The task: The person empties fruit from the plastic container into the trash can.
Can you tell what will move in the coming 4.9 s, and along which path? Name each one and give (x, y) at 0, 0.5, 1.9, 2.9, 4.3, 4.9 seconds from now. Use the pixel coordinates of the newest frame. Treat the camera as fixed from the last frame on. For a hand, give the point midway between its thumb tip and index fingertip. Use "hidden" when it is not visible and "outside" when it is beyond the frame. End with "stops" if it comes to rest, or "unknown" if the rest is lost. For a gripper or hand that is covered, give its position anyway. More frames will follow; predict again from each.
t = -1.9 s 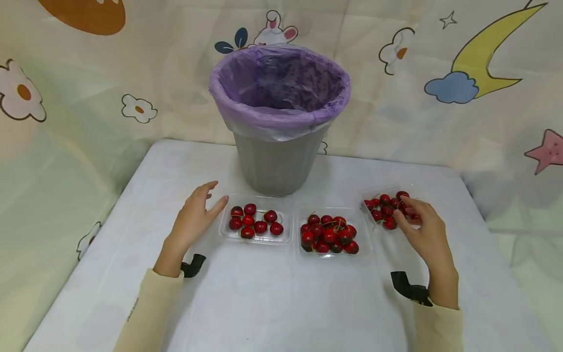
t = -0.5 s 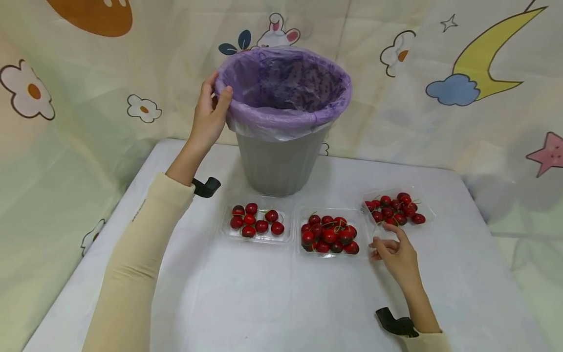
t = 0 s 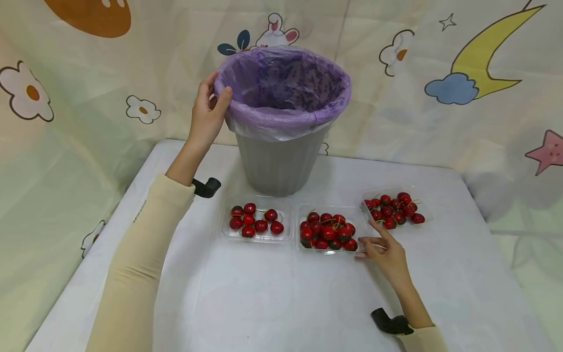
clear plastic fruit container: (332, 230) (333, 230) (341, 221) (362, 207) (379, 195) (381, 189)
bunch of red cherries: (328, 232) (330, 232) (339, 222) (357, 209) (376, 197) (377, 190)
right hand: (370, 232) (373, 238) (384, 235) (407, 222) (437, 210) (442, 198)

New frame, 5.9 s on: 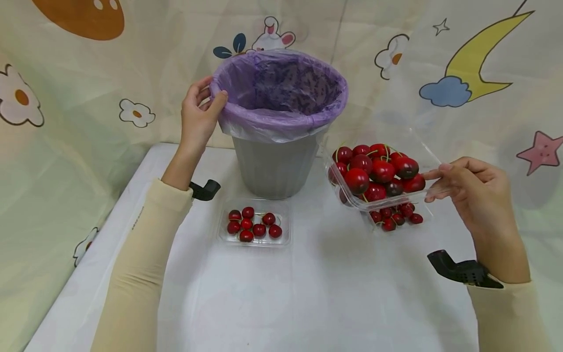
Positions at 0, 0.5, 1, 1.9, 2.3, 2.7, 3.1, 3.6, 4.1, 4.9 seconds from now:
clear plastic fruit container: (380, 170) (374, 155) (354, 134) (341, 104) (337, 88) (328, 69) (320, 59) (302, 58) (299, 63) (301, 63)
bunch of red cherries: (376, 173) (368, 159) (351, 138) (337, 112) (331, 94) (321, 76) (311, 66) (298, 66) (295, 70) (296, 71)
right hand: (447, 169) (441, 152) (420, 133) (402, 107) (396, 92) (382, 83) (369, 81) (350, 83) (344, 86) (342, 87)

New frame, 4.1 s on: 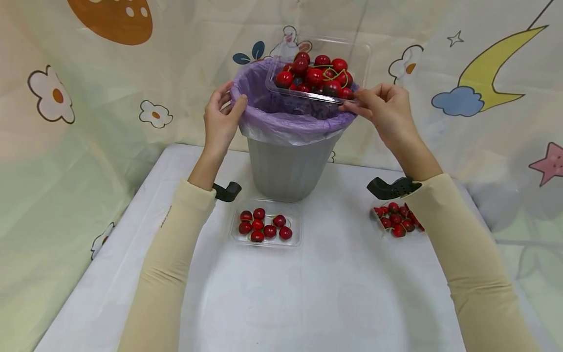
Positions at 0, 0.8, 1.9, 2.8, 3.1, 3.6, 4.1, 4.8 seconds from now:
clear plastic fruit container: (318, 70) (320, 70) (315, 76) (312, 82) (311, 81) (312, 78) (312, 76) (317, 71)
bunch of red cherries: (314, 76) (315, 78) (313, 83) (301, 91) (298, 102) (291, 93) hidden hidden
right hand: (361, 93) (359, 93) (355, 96) (354, 100) (354, 100) (353, 102) (352, 102) (357, 101)

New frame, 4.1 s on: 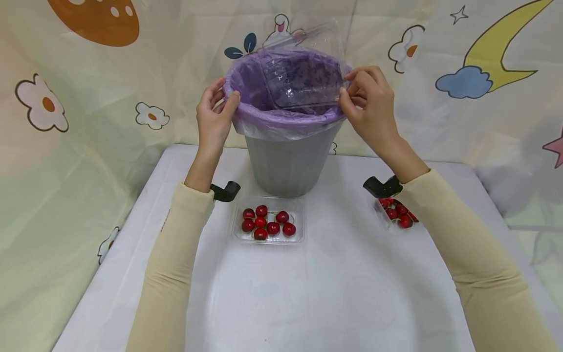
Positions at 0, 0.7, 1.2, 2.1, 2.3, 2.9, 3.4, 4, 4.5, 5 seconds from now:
clear plastic fruit container: (304, 67) (310, 62) (315, 56) (327, 38) (338, 36) (374, 37) (408, 50) (407, 80) (401, 115) (379, 143)
right hand: (349, 92) (353, 91) (357, 88) (363, 84) (369, 85) (402, 87) (427, 98) (433, 121) (426, 143) (403, 161)

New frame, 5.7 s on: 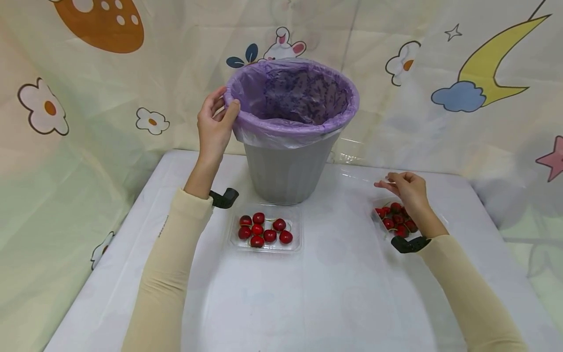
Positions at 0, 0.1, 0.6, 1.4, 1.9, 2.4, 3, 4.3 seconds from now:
clear plastic fruit container: (362, 165) (360, 167) (355, 177) stops
clear plastic fruit container: (398, 221) (398, 221) (398, 221) (398, 221) (398, 221) (398, 221) (398, 221) (416, 216)
bunch of red cherries: (397, 220) (397, 220) (397, 220) (397, 220) (397, 220) (397, 220) (397, 220) (413, 215)
right hand: (393, 175) (391, 176) (386, 178) (390, 177) (410, 180) (440, 193) (443, 219) (451, 223)

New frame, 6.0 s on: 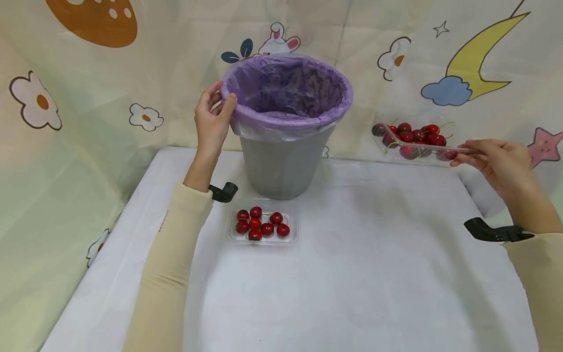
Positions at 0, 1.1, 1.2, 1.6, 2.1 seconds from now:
clear plastic fruit container: (420, 141) (396, 107) (388, 106) (369, 89) (339, 73)
bunch of red cherries: (413, 140) (388, 106) (381, 105) (360, 89) (335, 77)
right hand: (470, 139) (448, 102) (440, 101) (420, 87) (388, 79)

